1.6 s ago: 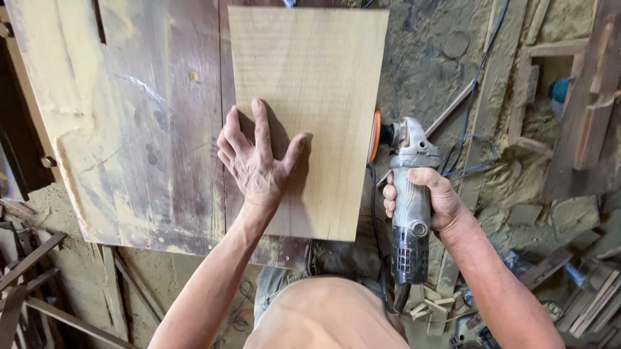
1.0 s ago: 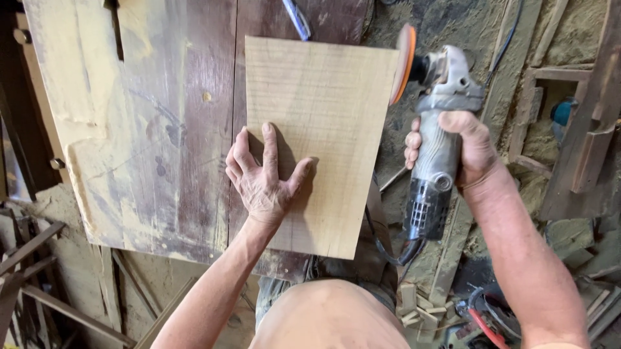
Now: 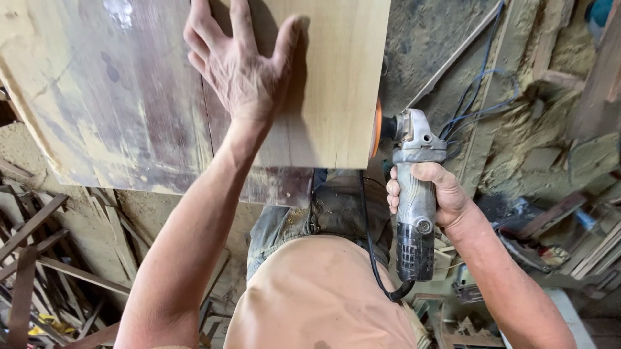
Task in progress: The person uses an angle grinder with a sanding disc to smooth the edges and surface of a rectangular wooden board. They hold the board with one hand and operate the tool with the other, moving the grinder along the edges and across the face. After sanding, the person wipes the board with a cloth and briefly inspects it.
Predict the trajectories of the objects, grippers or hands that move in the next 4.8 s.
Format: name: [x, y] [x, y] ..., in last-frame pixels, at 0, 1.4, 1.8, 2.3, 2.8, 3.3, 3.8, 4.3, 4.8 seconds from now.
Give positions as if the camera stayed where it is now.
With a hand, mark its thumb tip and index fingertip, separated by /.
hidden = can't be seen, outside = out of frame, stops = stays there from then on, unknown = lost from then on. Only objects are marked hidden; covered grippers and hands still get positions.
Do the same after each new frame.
rectangular pale wooden board: [296, 53] [291, 6] [292, 10] [296, 5] [275, 105] [265, 135] [255, 137] [248, 133] [247, 125]
angle grinder with orange sanding disc: [416, 189] [442, 81] outside [466, 21] [564, 196] [461, 220] [402, 217] [393, 219] [402, 196]
left hand: [298, 22]/outside [297, 31]/outside [299, 35]/outside [298, 29]/outside [251, 114]/[230, 60] [331, 96]/[313, 59] [332, 106]/[305, 54] [329, 101]/[301, 67] [331, 98]/[303, 63]
right hand: [414, 173]/[394, 176] [433, 55]/[407, 72] outside outside/[422, 20] [589, 184]/[545, 174] [461, 211]/[439, 206] [402, 206]/[382, 203] [393, 207]/[374, 204] [401, 186]/[381, 183]

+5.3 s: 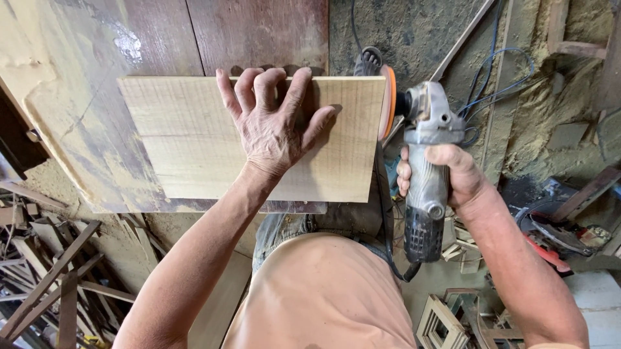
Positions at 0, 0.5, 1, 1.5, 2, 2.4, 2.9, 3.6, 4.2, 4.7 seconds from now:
rectangular pale wooden board: [258, 142] [256, 140] [259, 140] [264, 138] [265, 140] [264, 142] [271, 143] [282, 133] [270, 134] [258, 138]
angle grinder with orange sanding disc: [428, 167] [425, 172] [429, 167] [424, 192] [416, 218] [413, 226] [407, 235] [412, 203] [425, 162] [420, 170]
left hand: [336, 104]/[307, 74] [334, 103]/[304, 74] [333, 101]/[305, 74] [337, 102]/[307, 73] [336, 102]/[307, 73] [334, 101]/[305, 71] [338, 109]/[310, 73] [339, 103]/[307, 75] [332, 103]/[304, 73] [323, 102]/[293, 70]
right hand: [428, 159]/[404, 156] [428, 165]/[403, 162] [431, 160]/[405, 157] [425, 187]/[401, 183] [415, 210]/[394, 208] [409, 219]/[392, 217] [406, 226]/[388, 226] [407, 192]/[390, 192] [424, 150]/[399, 151] [421, 163]/[396, 162]

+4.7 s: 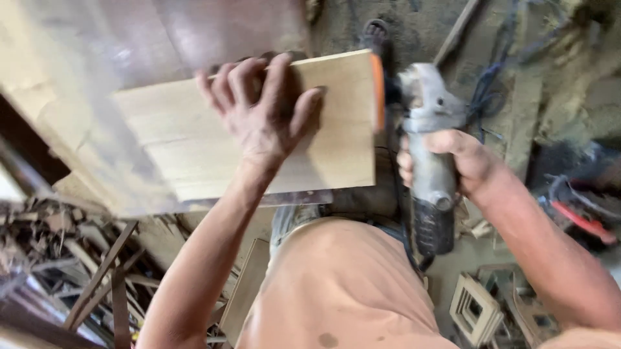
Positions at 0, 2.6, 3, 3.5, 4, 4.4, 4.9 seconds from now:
rectangular pale wooden board: [257, 131] [245, 140] [242, 138] [236, 139] [234, 136] [239, 138] [244, 134]
angle grinder with orange sanding disc: [431, 155] [409, 224] [410, 210] [412, 157] [413, 144] [412, 186] [411, 210]
left hand: [321, 89]/[288, 59] [307, 79]/[301, 64] [304, 79]/[296, 54] [302, 80]/[295, 59] [300, 78]/[293, 58] [304, 78]/[297, 56] [305, 75]/[304, 55]
right hand: [430, 148]/[405, 147] [405, 216]/[388, 212] [405, 201]/[389, 199] [408, 149]/[389, 148] [412, 138]/[389, 139] [409, 177]/[390, 175] [408, 201]/[390, 199]

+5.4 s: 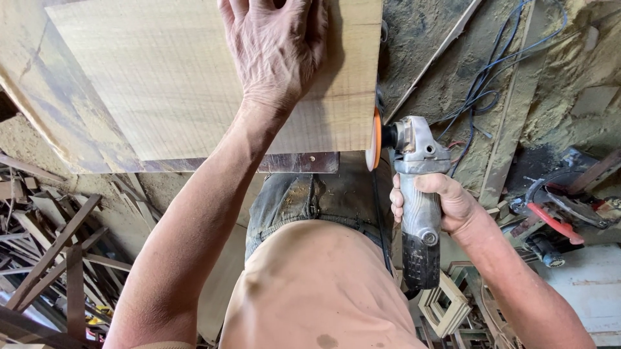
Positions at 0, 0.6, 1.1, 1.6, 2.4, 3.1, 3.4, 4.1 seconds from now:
rectangular pale wooden board: [236, 74] [235, 71] [232, 63] [231, 61] [214, 69] [211, 72] [211, 74] [214, 61]
angle grinder with orange sanding disc: [421, 196] [421, 185] [426, 168] [431, 146] [441, 110] [447, 92] [452, 88] [442, 109]
right hand: [418, 187]/[396, 184] [418, 175]/[396, 173] [422, 157]/[398, 156] [427, 135]/[402, 137] [440, 99]/[408, 103] [447, 82]/[412, 85] [452, 77]/[414, 81] [442, 98]/[411, 102]

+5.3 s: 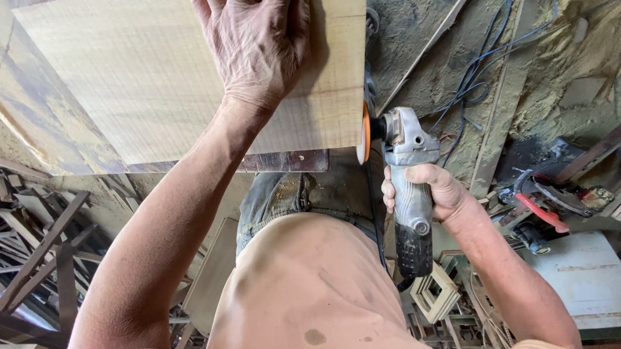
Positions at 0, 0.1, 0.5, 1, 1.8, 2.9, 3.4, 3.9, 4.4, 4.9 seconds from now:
rectangular pale wooden board: [213, 76] [214, 77] [216, 74] [208, 71] [203, 64] [218, 78] [228, 61] [224, 46] [212, 67] [218, 58]
angle grinder with orange sanding disc: [411, 187] [410, 189] [411, 181] [419, 136] [438, 76] [412, 193] [411, 160] [423, 94] [448, 45] [432, 92]
right hand: [408, 177]/[387, 177] [408, 182]/[387, 179] [409, 173]/[387, 169] [416, 124]/[391, 127] [434, 62]/[395, 53] [406, 185]/[387, 182] [405, 146]/[385, 148] [414, 76]/[390, 85] [436, 26]/[409, 37] [423, 77]/[397, 86]

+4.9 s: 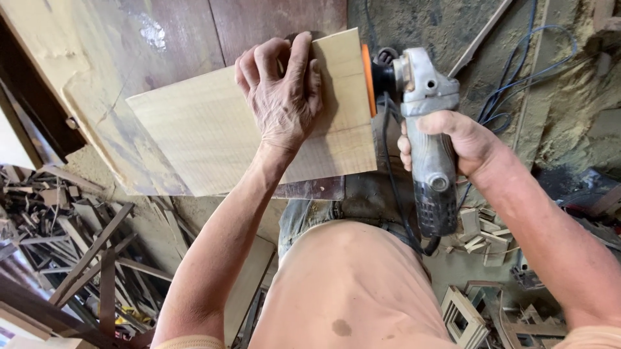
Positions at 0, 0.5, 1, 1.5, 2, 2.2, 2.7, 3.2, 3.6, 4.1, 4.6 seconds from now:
rectangular pale wooden board: [264, 119] [253, 132] [258, 112] [214, 165] [264, 119] [261, 119] [251, 127] [247, 113] [242, 137] [237, 152] [212, 164]
angle grinder with orange sanding disc: [431, 141] [471, 201] [525, 236] [524, 232] [546, 243] [550, 237] [519, 215] [315, 226] [332, 103] [286, 130] [266, 184]
left hand: [310, 61]/[307, 38] [290, 55]/[277, 35] [264, 216]/[258, 198] [168, 240]/[170, 219] [220, 201]/[225, 194] [247, 208]/[252, 203] [232, 200]/[249, 191] [203, 186]/[201, 182] [199, 197]/[198, 188] [194, 200]/[196, 186] [190, 209]/[190, 192]
right hand: [422, 130]/[403, 134] [470, 185]/[453, 186] [538, 224]/[516, 217] [534, 218]/[514, 208] [564, 229]/[541, 218] [565, 223]/[540, 213] [507, 203]/[515, 166] [317, 247]/[323, 214] [326, 136]/[344, 105] [285, 163]/[292, 123] [271, 213]/[273, 173]

